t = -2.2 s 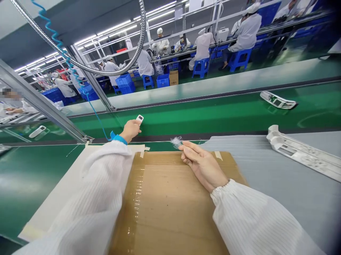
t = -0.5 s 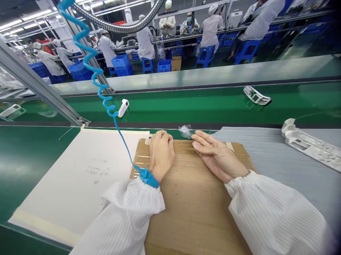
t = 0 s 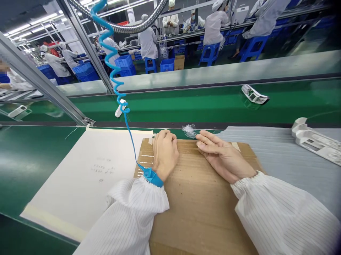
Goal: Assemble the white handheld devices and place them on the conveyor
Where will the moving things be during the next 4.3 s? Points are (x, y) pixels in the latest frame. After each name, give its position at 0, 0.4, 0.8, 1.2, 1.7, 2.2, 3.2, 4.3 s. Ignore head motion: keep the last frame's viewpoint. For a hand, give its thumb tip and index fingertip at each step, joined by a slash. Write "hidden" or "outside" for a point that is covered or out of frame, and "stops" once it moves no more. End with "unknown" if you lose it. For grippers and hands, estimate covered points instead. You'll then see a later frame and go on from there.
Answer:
white device body with circuit board: (255, 95) (255, 95) (255, 95) (255, 95) (255, 95) (195, 100) (150, 132) (162, 131)
left hand: (174, 140)/(177, 141) (173, 139)/(177, 141) (171, 141)/(177, 139) (167, 143)/(176, 138) (168, 146)/(178, 139) (171, 139)/(180, 135) (170, 134)/(172, 136) (187, 135)/(185, 132)
right hand: (197, 142)/(201, 132) (197, 145)/(201, 133) (197, 143)/(200, 135) (200, 141)/(202, 135) (214, 112)/(215, 106) (215, 100)/(215, 96) (204, 127)/(203, 133) unknown

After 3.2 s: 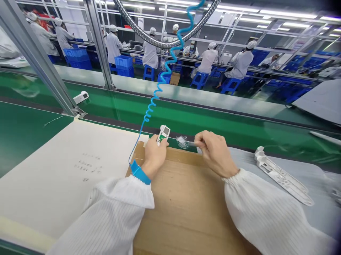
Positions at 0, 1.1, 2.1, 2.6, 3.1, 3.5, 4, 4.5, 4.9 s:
white device body with circuit board: (163, 136) (178, 138) (202, 146) (210, 153) (194, 149) (202, 148) (187, 132) (147, 107) (142, 108)
white plastic front cover: (281, 177) hidden (197, 152) (206, 157) (190, 153) (199, 148) (184, 131) (146, 107) (142, 107)
left hand: (167, 141)/(169, 143) (186, 145)/(183, 142) (191, 152)/(190, 144) (199, 162)/(192, 151) (204, 156)/(201, 147) (182, 142)/(183, 151) (174, 134)/(171, 130) (142, 114)/(142, 113) (178, 142)/(182, 137)

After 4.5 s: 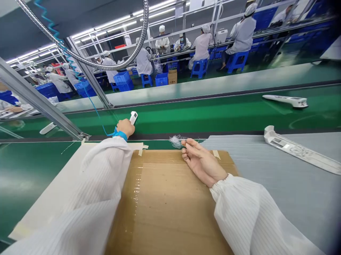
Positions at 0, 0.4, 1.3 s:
left hand: (133, 126)/(134, 124) (169, 144)/(174, 138) (160, 150)/(162, 148)
right hand: (186, 144)/(188, 141) (184, 149)/(189, 142) (181, 153)/(186, 143)

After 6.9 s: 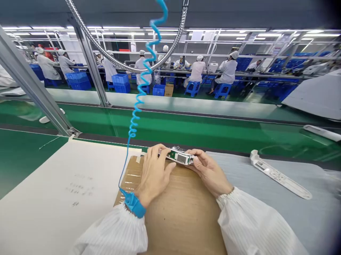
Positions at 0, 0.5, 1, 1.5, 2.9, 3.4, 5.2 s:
white device body with circuit board: (177, 157) (180, 166) (177, 162) (175, 163) (173, 158) (174, 156) (166, 156)
left hand: (172, 163)/(172, 152) (172, 164)/(171, 166) (170, 160)/(169, 167) (172, 162)/(169, 170) (170, 165)/(168, 168) (173, 162)/(169, 165) (181, 165)/(176, 156)
right hand: (194, 155)/(189, 154) (193, 153)/(188, 155) (186, 158)/(185, 162) (184, 157)/(182, 161) (186, 155)/(184, 156) (184, 156)/(183, 160) unknown

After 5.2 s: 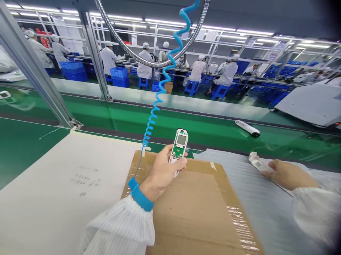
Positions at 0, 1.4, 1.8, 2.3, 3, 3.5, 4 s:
white device body with circuit board: (178, 149) (185, 154) (202, 169) (175, 160) (179, 158) (195, 161) (186, 159)
white plastic front cover: hidden (189, 159) (204, 174) (177, 162) (181, 160) (197, 163) (187, 158)
left hand: (190, 159)/(183, 151) (189, 161)/(187, 152) (201, 177)/(194, 164) (196, 164)/(193, 152) (197, 164)/(193, 150) (193, 165)/(188, 165) (191, 154)/(186, 171)

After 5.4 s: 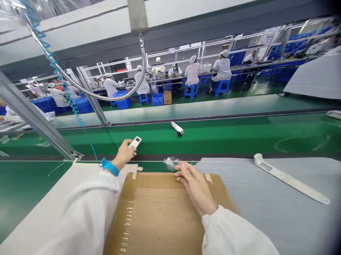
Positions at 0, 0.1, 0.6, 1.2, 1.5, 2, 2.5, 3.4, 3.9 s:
white device body with circuit board: (134, 145) (133, 141) (114, 144) stops
white plastic front cover: (134, 145) (133, 141) (113, 144) stops
white device body with circuit board: (177, 128) (177, 128) (174, 128) (162, 180) (149, 192) (155, 181) (124, 174) (137, 175) (141, 176)
white plastic front cover: (290, 181) (290, 181) (290, 181) (290, 181) (290, 181) (290, 181) (290, 181) (262, 170) (166, 179)
left hand: (136, 148)/(135, 144) (135, 144)/(133, 140) (180, 137)/(176, 135) (164, 164)/(157, 154) (172, 178)/(168, 170) (168, 182)/(175, 175) (149, 167)/(153, 170) (168, 180)/(163, 174) (172, 177)/(165, 171)
right hand: (183, 163)/(179, 163) (182, 164)/(179, 163) (183, 164)/(179, 164) (183, 162)/(182, 159) (165, 179)/(166, 173) (176, 173)/(175, 172) (177, 165)/(179, 171) (261, 145)/(272, 151) (171, 168)/(174, 157)

